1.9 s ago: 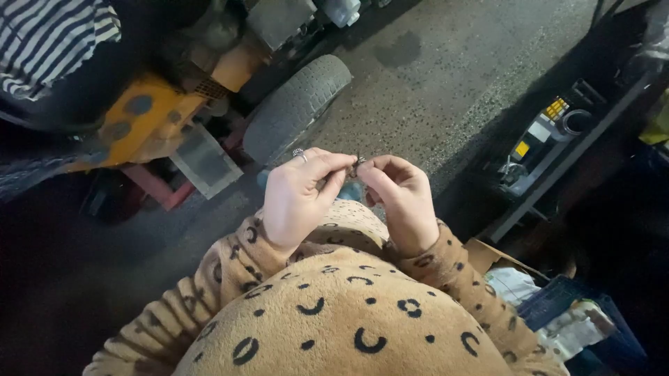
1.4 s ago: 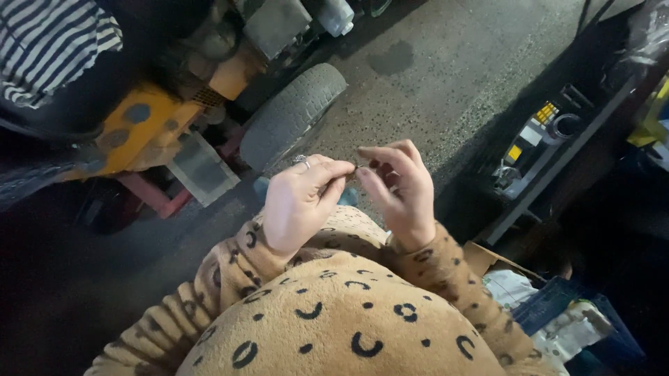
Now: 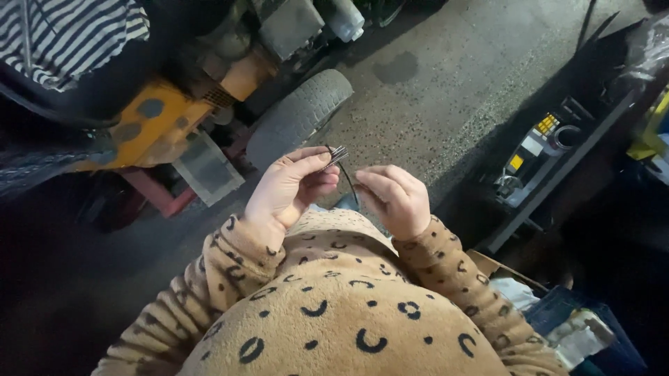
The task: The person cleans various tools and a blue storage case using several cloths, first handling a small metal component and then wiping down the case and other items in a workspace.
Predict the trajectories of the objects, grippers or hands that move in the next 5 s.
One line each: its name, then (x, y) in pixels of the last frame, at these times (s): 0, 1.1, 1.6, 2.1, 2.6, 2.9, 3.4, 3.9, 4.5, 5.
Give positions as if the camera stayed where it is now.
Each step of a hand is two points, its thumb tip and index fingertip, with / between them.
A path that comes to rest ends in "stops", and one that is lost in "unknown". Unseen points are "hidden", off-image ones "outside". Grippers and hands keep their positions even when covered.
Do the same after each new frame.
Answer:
bundle of metal nails with black zip tie: (334, 157) (332, 165) (345, 174) (347, 172) (346, 168) (347, 167) (353, 159) (355, 166) (350, 168) (360, 173)
left hand: (329, 158)/(329, 152) (327, 164)/(329, 160) (338, 170)/(339, 164) (335, 167)/(341, 163) (333, 164)/(340, 160) (335, 165)/(344, 162) (338, 165)/(351, 164) (340, 174)/(352, 173) (342, 173)/(349, 172) (347, 176)/(351, 171)
right hand: (357, 186)/(355, 170) (348, 200)/(341, 201) (349, 179)/(350, 182) (348, 182)/(349, 182) (347, 181)/(348, 181) (349, 176)/(349, 174) (361, 162)/(356, 164) (359, 168)/(355, 158) (360, 163)/(358, 156) (359, 155)/(361, 152)

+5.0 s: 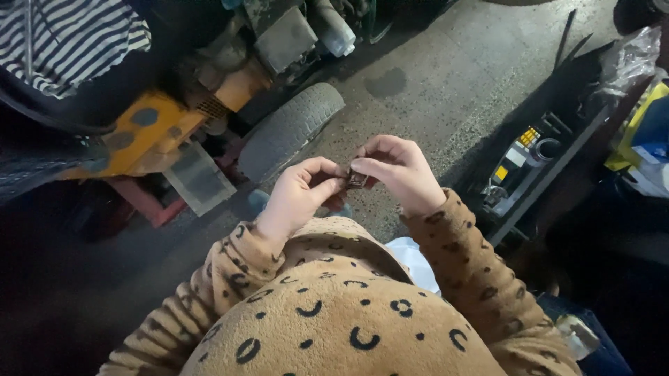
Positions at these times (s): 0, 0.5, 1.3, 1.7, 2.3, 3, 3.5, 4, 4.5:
bundle of metal nails with black zip tie: (354, 180) (352, 186) (350, 190) (350, 183) (344, 156) (346, 157) (346, 170) (347, 176) (347, 185)
left hand: (341, 182)/(345, 178) (347, 177)/(345, 182) (352, 183)/(347, 182) (351, 176)/(347, 177) (339, 151)/(338, 155) (343, 153)/(341, 157) (355, 167)/(353, 167) (356, 182)/(355, 177) (361, 191)/(357, 187)
right hand: (353, 162)/(355, 159) (355, 166)/(355, 161) (360, 156)/(363, 152) (354, 146)/(358, 141) (356, 166)/(353, 151) (355, 169)/(352, 158) (382, 126)/(356, 138) (361, 143)/(364, 166) (367, 149)/(366, 172)

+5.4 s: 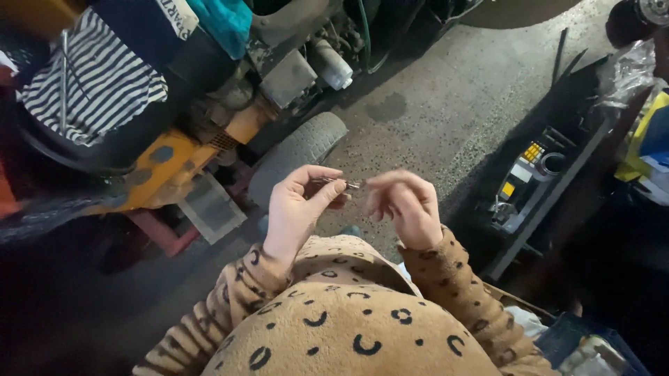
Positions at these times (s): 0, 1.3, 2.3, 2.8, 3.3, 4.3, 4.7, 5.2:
bundle of metal nails with black zip tie: (337, 183) (354, 195) (346, 203) (349, 222) (352, 242) (348, 212) (343, 213) (337, 208)
left hand: (344, 184)/(340, 174) (347, 206)/(348, 201) (338, 208)/(333, 198) (338, 228)/(334, 216) (343, 246)/(339, 238) (345, 217)/(338, 206) (338, 223)/(345, 217) (329, 216)/(338, 209)
right hand: (390, 187)/(367, 183) (375, 192)/(368, 190) (356, 180)/(339, 187) (359, 219)/(354, 213) (363, 240)/(358, 231) (356, 236)/(342, 233) (359, 233)/(344, 218) (346, 207)/(341, 208)

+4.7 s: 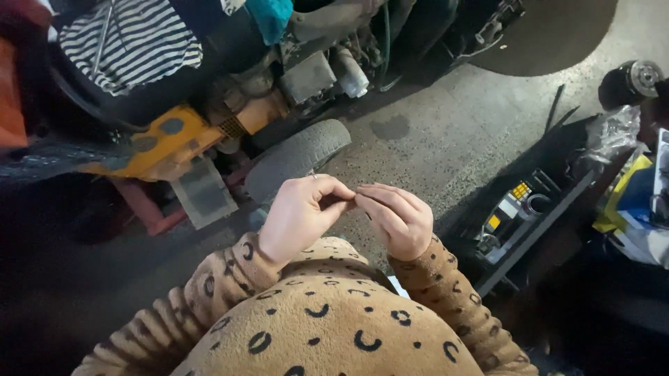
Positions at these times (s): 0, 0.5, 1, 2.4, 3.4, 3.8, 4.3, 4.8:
bundle of metal nails with black zip tie: (354, 195) (348, 191) (330, 131) outside stops
thin silver metal rod: (102, 40) (102, 40) (102, 40) (102, 40) (102, 40) (102, 40) (118, 25) outside
left hand: (348, 203)/(357, 198) (339, 198)/(349, 191) (306, 121)/(309, 110) outside outside (66, 56)/(63, 52) (113, 55)/(107, 58) (176, 2)/(181, 15)
right hand: (370, 212)/(356, 199) (359, 189)/(354, 189) (356, 110)/(338, 133) outside outside (158, 42)/(156, 39) (133, 55)/(153, 58) (263, 34)/(268, 36)

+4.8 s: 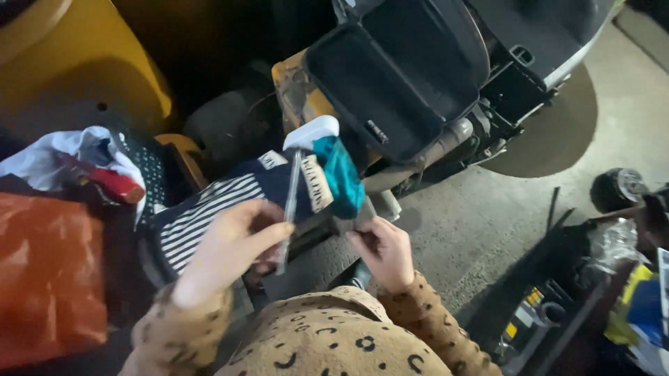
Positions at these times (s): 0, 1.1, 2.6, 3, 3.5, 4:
thin silver metal rod: (290, 209) (377, 115) hidden (374, 125) stops
loose black zip tie: hidden (399, 96) hidden hidden (245, 193) (254, 193)
white plug-in device: (311, 133) (311, 133) (299, 125) (377, 50) (360, 63) (360, 58)
teal cloth: (341, 178) (341, 178) (341, 178) (351, 212) (352, 245) (352, 245)
left hand: (294, 231)/(290, 231) (384, 135)/(367, 131) (181, 249)/(222, 230) (196, 222)/(236, 212) (267, 194)/(297, 192) (276, 192)/(303, 188)
right hand: (352, 233)/(357, 235) (403, 132)/(401, 132) (300, 127)/(315, 113) (386, 57)/(395, 52) (361, 73)/(378, 54) (364, 66)/(375, 58)

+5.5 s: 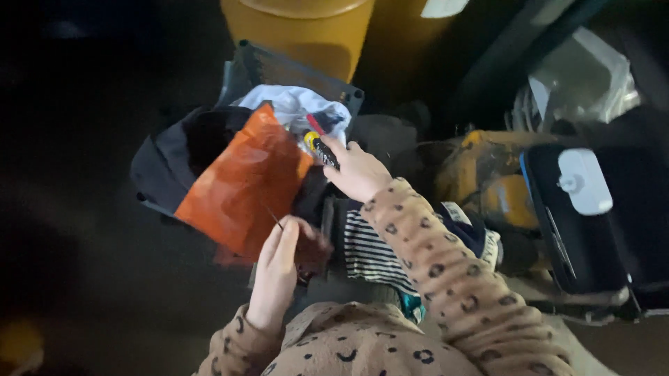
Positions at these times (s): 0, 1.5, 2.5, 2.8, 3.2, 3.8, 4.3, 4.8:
loose black zip tie: (275, 218) (558, 137) (450, 226) (397, 270) (353, 256) (368, 264) (380, 265) (382, 265)
red screwdriver: (319, 128) (595, 236) (581, 240) (581, 240) (579, 222) (580, 224) (594, 234) (594, 234)
black and yellow glue tube: (321, 149) (540, 184) (541, 178) stops
left hand: (295, 220)/(310, 240) (560, 151)/(536, 154) (492, 230)/(492, 221) (409, 262)/(423, 272) (368, 249)/(383, 264) (385, 257)/(399, 274) (396, 260)/(413, 278) (400, 259)/(417, 277)
right hand: (326, 165)/(322, 137) (591, 264)/(605, 240) outside (621, 274)/(619, 270) (580, 228)/(590, 223) (563, 238)/(556, 227) (565, 235)/(554, 227) (590, 253)/(584, 243)

